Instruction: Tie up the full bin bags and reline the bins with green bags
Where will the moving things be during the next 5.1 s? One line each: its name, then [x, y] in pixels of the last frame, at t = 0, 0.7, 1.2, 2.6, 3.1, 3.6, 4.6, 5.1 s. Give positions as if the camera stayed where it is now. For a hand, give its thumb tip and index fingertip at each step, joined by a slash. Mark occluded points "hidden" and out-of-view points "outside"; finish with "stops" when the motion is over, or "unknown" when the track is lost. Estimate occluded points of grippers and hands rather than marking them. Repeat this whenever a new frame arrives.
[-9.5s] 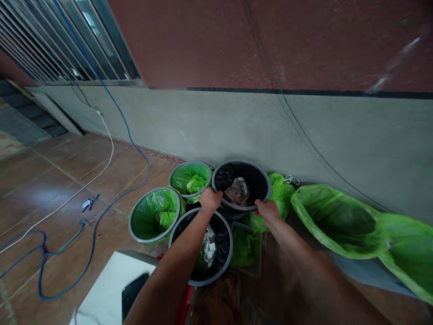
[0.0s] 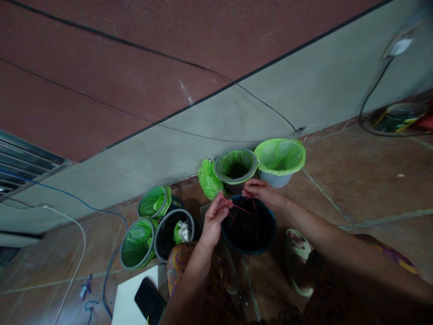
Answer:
left hand: [230, 209]/[224, 193] [232, 184]/[233, 185] [247, 208]/[249, 211] [245, 200]/[247, 208] [244, 207]/[246, 207] [246, 209]/[250, 206] [242, 201]/[247, 205] [241, 201]/[245, 205]
right hand: [244, 189]/[246, 190] [229, 207]/[233, 208] [234, 194]/[238, 200] unknown

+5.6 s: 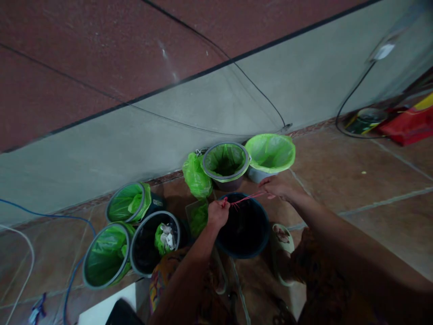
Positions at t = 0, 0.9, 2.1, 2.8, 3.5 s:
right hand: [259, 191]/[258, 189] [241, 181]/[243, 182] unknown

